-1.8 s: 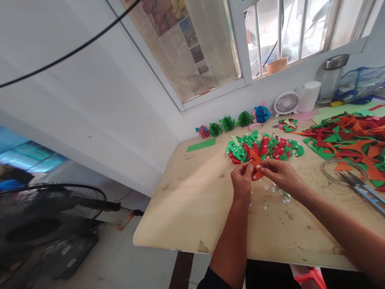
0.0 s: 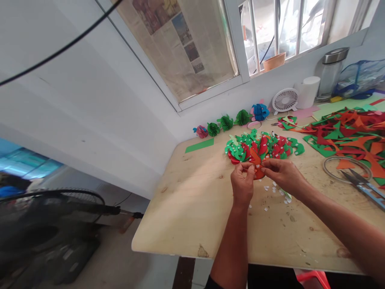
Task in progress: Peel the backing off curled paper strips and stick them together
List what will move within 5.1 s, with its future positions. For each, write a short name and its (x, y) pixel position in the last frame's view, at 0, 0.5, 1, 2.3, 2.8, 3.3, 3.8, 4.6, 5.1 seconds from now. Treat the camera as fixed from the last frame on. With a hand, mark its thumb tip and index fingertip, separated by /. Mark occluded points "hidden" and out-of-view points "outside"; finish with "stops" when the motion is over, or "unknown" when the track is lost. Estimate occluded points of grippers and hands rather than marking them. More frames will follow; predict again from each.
left hand: (253, 166)/(255, 166) (257, 168)/(258, 166) (255, 171)/(258, 170) (257, 169)/(258, 172) (259, 168)/(259, 173) (257, 168)/(258, 170) (257, 168)/(258, 168) (259, 169)/(261, 172) (250, 169)/(252, 171)

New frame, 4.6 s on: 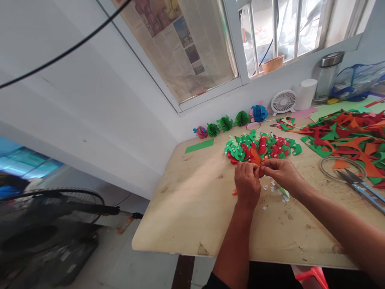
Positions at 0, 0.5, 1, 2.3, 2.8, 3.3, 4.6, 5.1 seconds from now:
orange curved paper strip: (257, 161) (259, 160) (260, 159) stops
left hand: (258, 168)/(259, 172) (249, 169)/(251, 170) (256, 166)/(258, 168) stops

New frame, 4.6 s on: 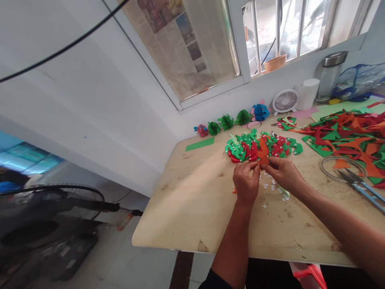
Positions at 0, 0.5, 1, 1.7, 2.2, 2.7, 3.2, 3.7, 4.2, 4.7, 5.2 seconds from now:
orange curved paper strip: (263, 156) (263, 156) (264, 155) (262, 157) (265, 156) (262, 157) (262, 158) (257, 165) (257, 162) (256, 168) (267, 177)
left hand: (258, 167)/(260, 165) (257, 167)/(259, 165) (258, 167)/(259, 166) (252, 169)/(255, 169) (249, 169)/(254, 169) (256, 164)/(256, 168) (248, 161)/(255, 166) (252, 163)/(254, 165) (251, 166)/(255, 166) (252, 163)/(255, 166) (268, 171)/(268, 174)

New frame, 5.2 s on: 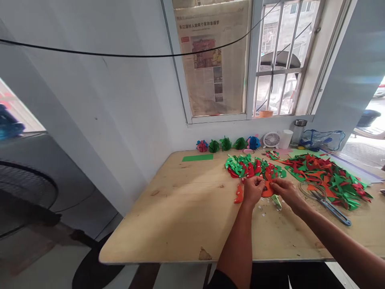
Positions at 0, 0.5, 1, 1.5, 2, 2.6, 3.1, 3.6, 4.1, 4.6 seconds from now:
orange curved paper strip: (267, 185) (267, 185) (274, 179) (274, 181) (277, 182) (275, 183) (273, 185) stops
orange curved paper strip with white tabs: (239, 193) (239, 193) (239, 193) (239, 193) (239, 193) (239, 193) (243, 204) (247, 191) (263, 185) (267, 186)
left hand: (267, 181)/(267, 184) (266, 181)/(265, 184) (236, 179)/(237, 180) (240, 197)/(240, 197) (242, 201)/(241, 201) (240, 205)/(239, 202) (246, 195)/(239, 193) (250, 184)/(245, 185) (266, 183)/(260, 180) (268, 185)/(264, 184)
right hand: (268, 183)/(269, 189) (270, 182)/(269, 189) (277, 178)/(276, 181) (278, 181)/(276, 184) (281, 183)/(278, 185) (279, 183)/(275, 185) (276, 184)/(273, 186) (275, 184)/(273, 188) (274, 184)/(272, 188) (273, 186)/(272, 190)

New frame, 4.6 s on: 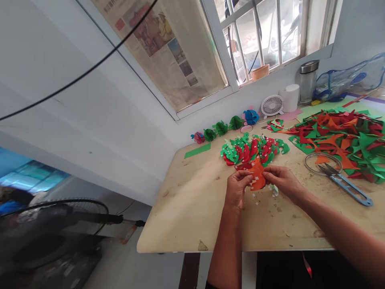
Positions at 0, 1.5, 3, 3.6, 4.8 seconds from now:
left hand: (254, 177)/(251, 175) (253, 177)/(252, 170) (256, 184)/(255, 175) stops

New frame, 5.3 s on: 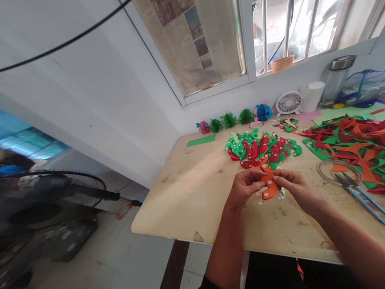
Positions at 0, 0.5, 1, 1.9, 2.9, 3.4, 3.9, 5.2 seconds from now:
orange curved paper strip: (271, 182) (271, 183) (275, 190) (278, 192) (276, 188) (276, 187) (273, 183) (271, 179)
orange curved paper strip with white tabs: (269, 183) (270, 183) (274, 191) (277, 192) (275, 189) (276, 188) (273, 184) (270, 180)
left hand: (269, 186)/(266, 176) (269, 187)/(267, 178) (273, 194)/(270, 186) (277, 198)/(275, 189) (275, 195)/(274, 186) (275, 194)/(275, 185) (270, 189)/(269, 178) (270, 185)/(268, 175)
right hand: (270, 177)/(266, 180) (271, 175)/(267, 180) (275, 175)/(269, 176) (276, 172)/(273, 181) (275, 171)/(275, 183) (275, 171)/(276, 182) (276, 172)/(270, 174) (273, 176)/(273, 173)

